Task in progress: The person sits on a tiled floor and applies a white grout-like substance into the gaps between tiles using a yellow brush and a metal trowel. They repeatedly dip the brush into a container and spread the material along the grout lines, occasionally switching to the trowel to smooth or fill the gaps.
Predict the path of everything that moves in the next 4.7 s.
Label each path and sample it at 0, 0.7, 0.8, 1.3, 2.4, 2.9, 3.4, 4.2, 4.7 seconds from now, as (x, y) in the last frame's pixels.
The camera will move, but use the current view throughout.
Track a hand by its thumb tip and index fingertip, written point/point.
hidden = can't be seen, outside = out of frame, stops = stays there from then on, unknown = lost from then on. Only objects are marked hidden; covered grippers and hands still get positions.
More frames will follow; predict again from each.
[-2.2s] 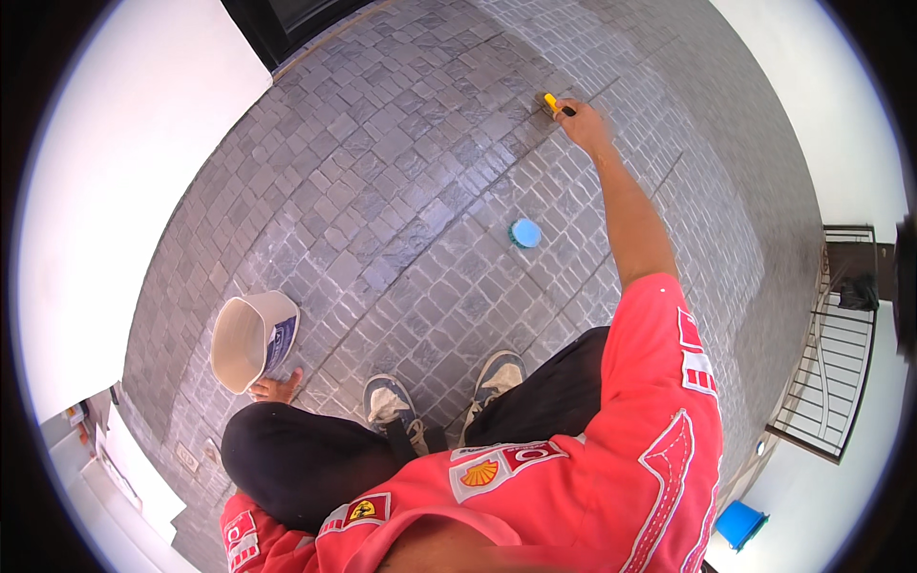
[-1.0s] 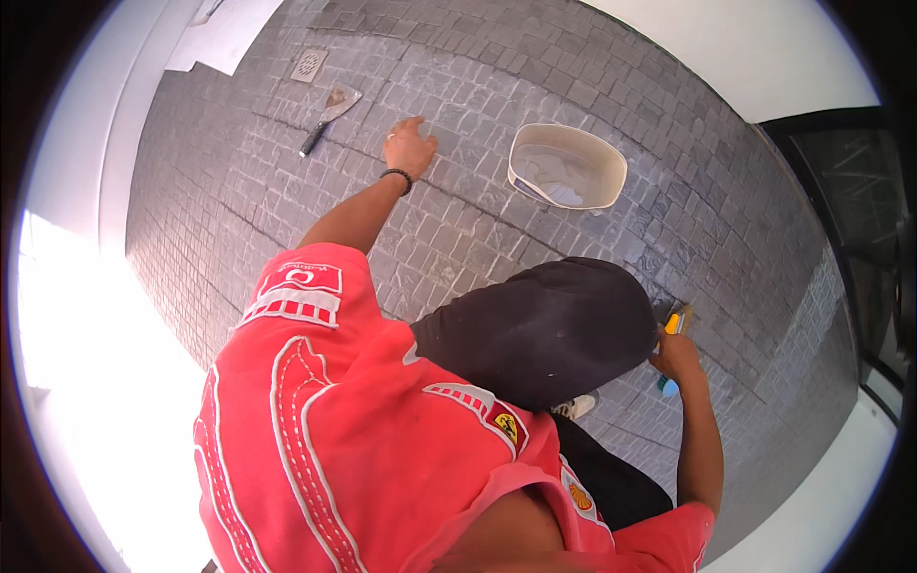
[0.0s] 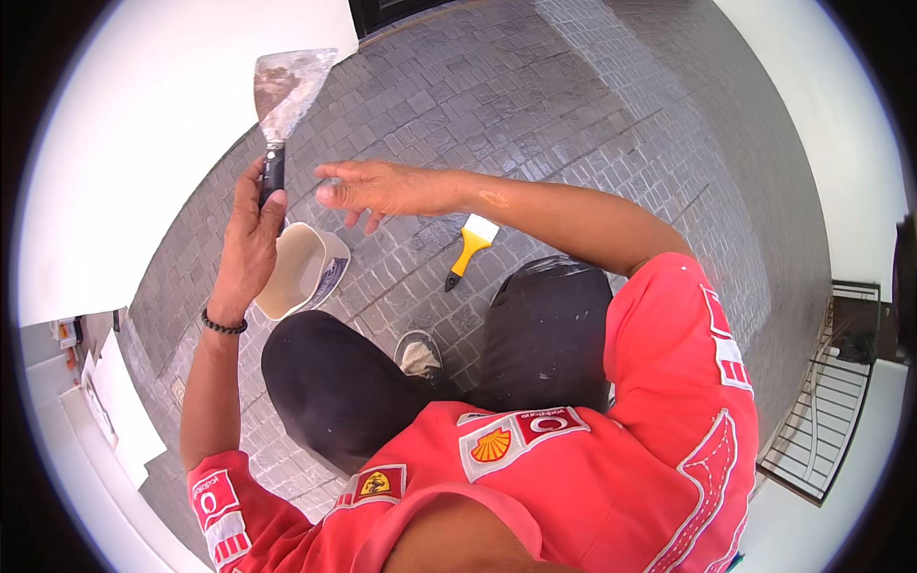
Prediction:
metal scraper with black handle: (281, 122) (607, 146) (607, 148) (607, 145) (606, 136) (592, 131) stops
left hand: (282, 202)/(270, 172) (296, 250)/(290, 241) (304, 236)/(297, 229) (319, 237)/(311, 228) (319, 239)/(313, 227) (320, 244)/(313, 234) (320, 246)/(313, 237) stops
right hand: (324, 192)/(322, 191) (596, 156)/(592, 162) (594, 154)/(590, 161) (596, 151)/(592, 157) (597, 142)/(595, 149) (591, 157)/(599, 147) stops

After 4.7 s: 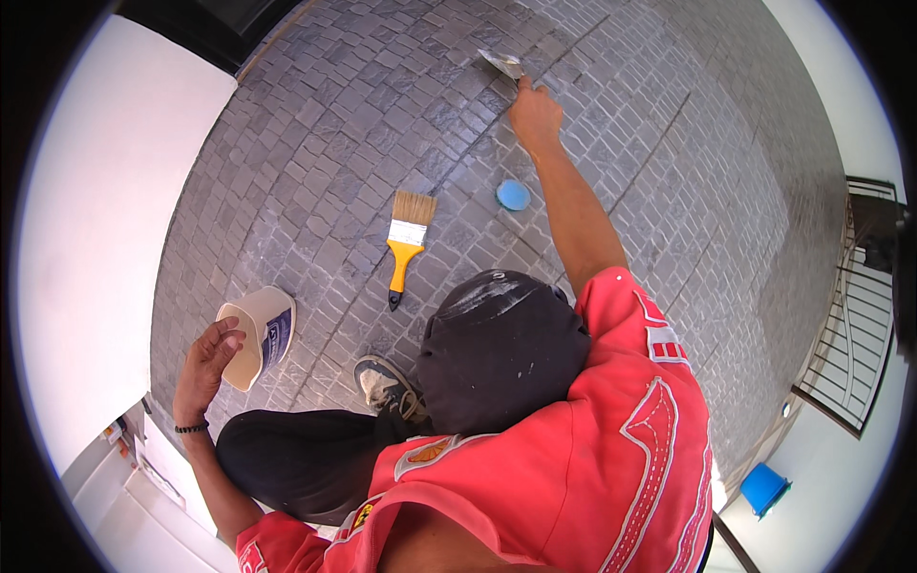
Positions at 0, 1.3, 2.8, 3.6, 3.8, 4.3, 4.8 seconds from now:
yellow-handled paintbrush: (405, 244) (405, 244) (374, 178) (343, 240) (360, 279) (351, 285) (351, 285)
metal scraper with black handle: (510, 69) (448, 105) (353, 320) (353, 320) (353, 320) (334, 258) (381, 148)
left hand: (237, 340)/(238, 324) (237, 341)/(240, 325) (249, 342)/(251, 324) (259, 342)/(260, 322) (257, 346)/(257, 325) (242, 355)/(243, 336) (242, 355)/(242, 335)
right hand: (523, 99)/(526, 83) (461, 130)/(467, 134) (403, 145)/(398, 132) (417, 252)/(399, 241) (429, 313)/(413, 288) (378, 260)/(375, 248) (398, 147)/(403, 148)

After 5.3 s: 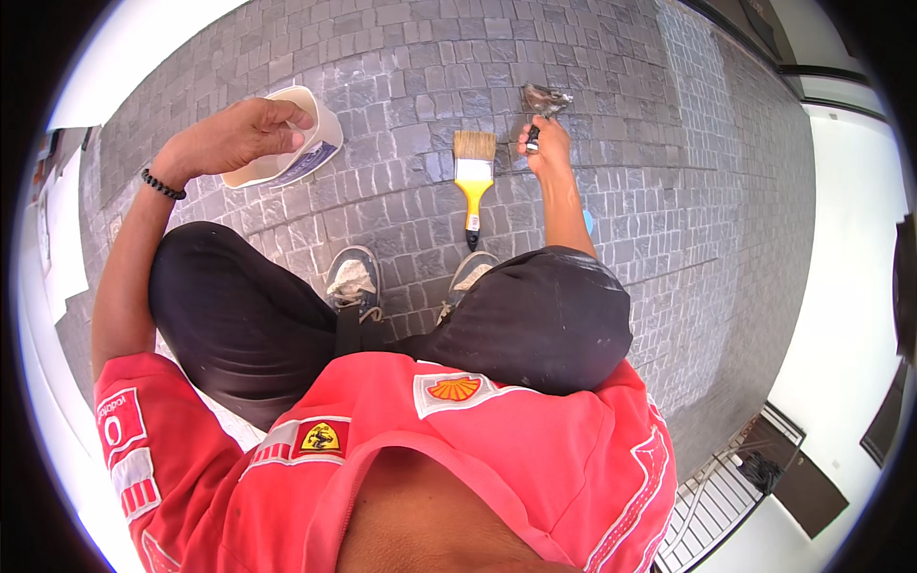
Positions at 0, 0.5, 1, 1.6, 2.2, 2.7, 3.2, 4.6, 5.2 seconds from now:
metal scraper with black handle: (542, 109) (543, 106) (543, 104) (546, 103) (546, 101) (559, 97) (518, 102) (518, 90) (519, 92)
left hand: (305, 138)/(306, 123) (306, 135)/(310, 121) (305, 134)/(308, 120) (311, 126)/(315, 113) (318, 132)/(328, 114) (316, 137)/(320, 121) stops
right hand: (535, 116)/(537, 119) (536, 114)/(536, 117) (537, 115)/(536, 116) (541, 113)/(541, 116) (546, 110)/(546, 113) (550, 113)/(550, 114) (523, 137)/(532, 113) (526, 120)/(527, 105) (525, 117)/(528, 100)

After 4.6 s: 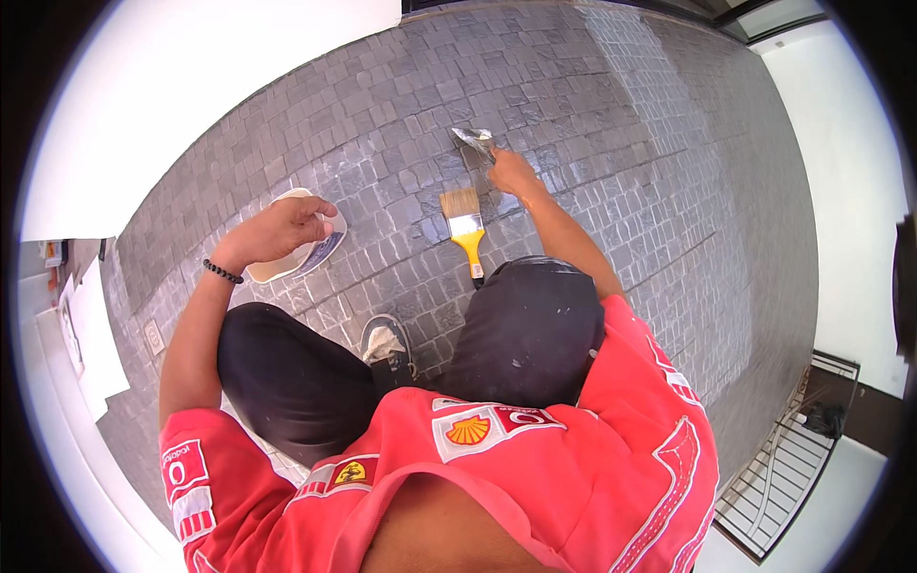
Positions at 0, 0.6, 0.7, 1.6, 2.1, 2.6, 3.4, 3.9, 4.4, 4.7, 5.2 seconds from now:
yellow-handled paintbrush: (467, 235) (467, 235) (467, 235) (467, 235) (462, 226) (521, 121) (500, 193) (421, 256) (419, 265) stops
metal scraper with black handle: (480, 145) (483, 145) (483, 141) (360, 146) (223, 203) (210, 232) (226, 215) (180, 262) (151, 240) (237, 232) (276, 209)
round blue scrub brush: (571, 244) (571, 244) (571, 244) (571, 244) (571, 244) (571, 244) (571, 244) (571, 244) (538, 222) (492, 131) (494, 131)
left hand: (331, 228)/(331, 215) (330, 228)/(330, 215) (330, 224)/(330, 212) (380, 172)/(386, 188) (250, 247)/(246, 252) (231, 266)/(219, 277) (245, 255)/(237, 254) (207, 293)/(199, 293) (178, 271)/(171, 286) (260, 286)/(244, 299) (276, 261)/(261, 263)
right hand: (496, 167)/(494, 153) (495, 165)/(494, 149) (496, 166)/(493, 151) (394, 228)/(386, 181) (458, 262)/(463, 249) (520, 120)/(520, 114) (498, 208)/(503, 197) (447, 292)/(423, 276) (535, 229)/(547, 202) (493, 145)/(494, 123) (501, 141)/(500, 126)

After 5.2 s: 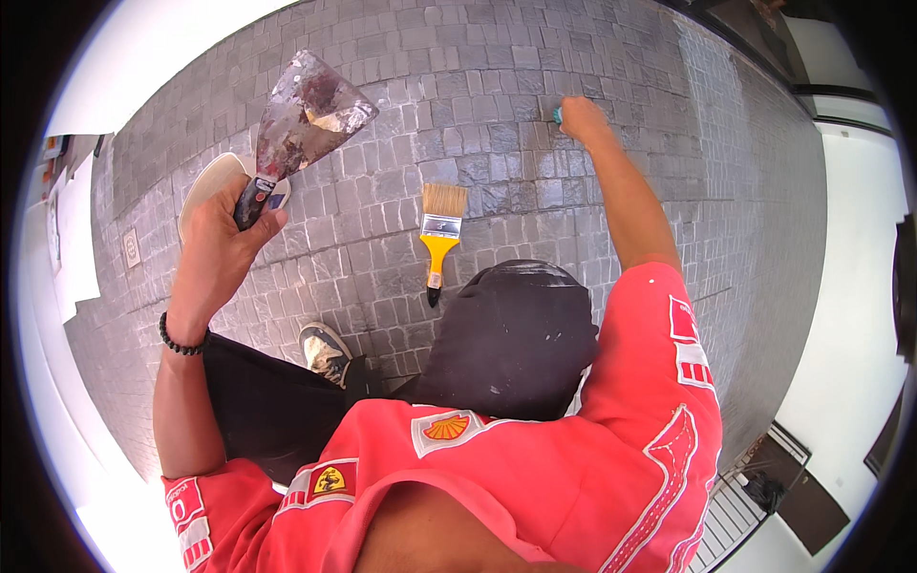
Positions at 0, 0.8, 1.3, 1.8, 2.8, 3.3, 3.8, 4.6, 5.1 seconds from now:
metal scraper with black handle: (289, 146) (280, 144) (285, 150) (312, 137) (304, 141) (293, 153) (256, 163) (219, 184) (243, 170)
round blue scrub brush: (560, 115) (557, 126) (499, 124) (514, 129) (544, 141) (540, 143) (488, 120) (482, 122) (504, 85)
left hand: (276, 213)/(258, 211) (273, 212)/(252, 211) (282, 205)/(268, 201) (304, 195)/(282, 197) (311, 210)/(279, 223) (293, 229)/(263, 235) (255, 243)/(233, 243) (209, 255)/(196, 247) (226, 238)/(211, 237)
right hand: (562, 126)/(566, 111) (566, 127)/(568, 115) (510, 127)/(511, 118) (481, 161)/(480, 135) (543, 151)/(540, 134) (540, 151)/(546, 142) (489, 134)/(493, 119) (490, 127)/(501, 106) (506, 93)/(518, 77)

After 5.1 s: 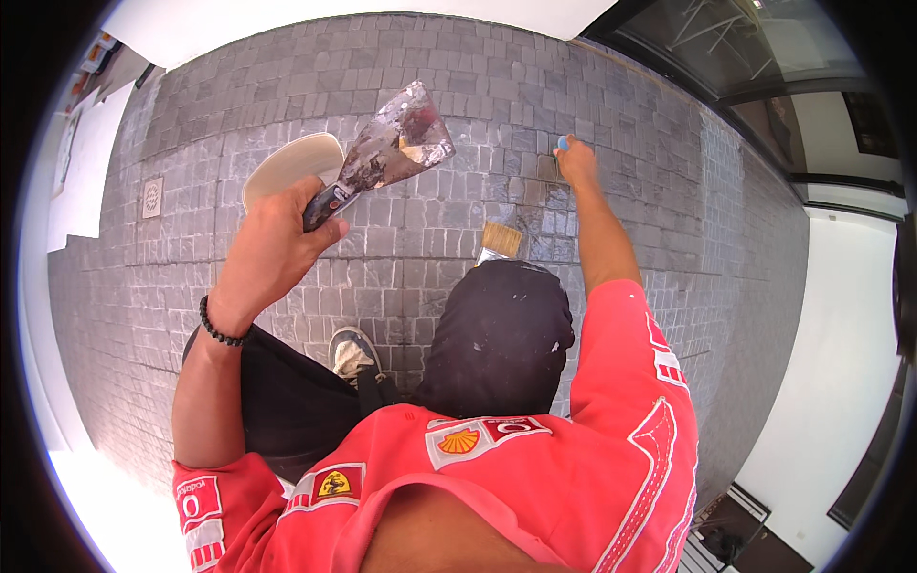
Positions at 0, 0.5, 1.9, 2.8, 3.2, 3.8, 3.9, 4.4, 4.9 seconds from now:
metal scraper with black handle: (372, 165) (378, 167) (367, 169) (354, 153) (406, 136) (316, 124) stops
round blue scrub brush: (562, 146) (546, 154) (537, 186) (591, 240) (616, 235) (678, 240) (671, 243) (676, 244) (684, 244)
left hand: (336, 225)/(315, 218) (343, 219)/(326, 209) (331, 227)/(315, 211) (337, 207)/(317, 201) (393, 187)/(359, 190) (321, 175)/(296, 190) stops
right hand: (559, 152)/(571, 140) (539, 166)/(545, 145) (540, 196)/(548, 176) (583, 250)/(599, 241) (609, 248)/(624, 238) (673, 242)/(688, 235) (671, 241)/(684, 232) (675, 244)/(687, 234) (681, 243)/(693, 231)

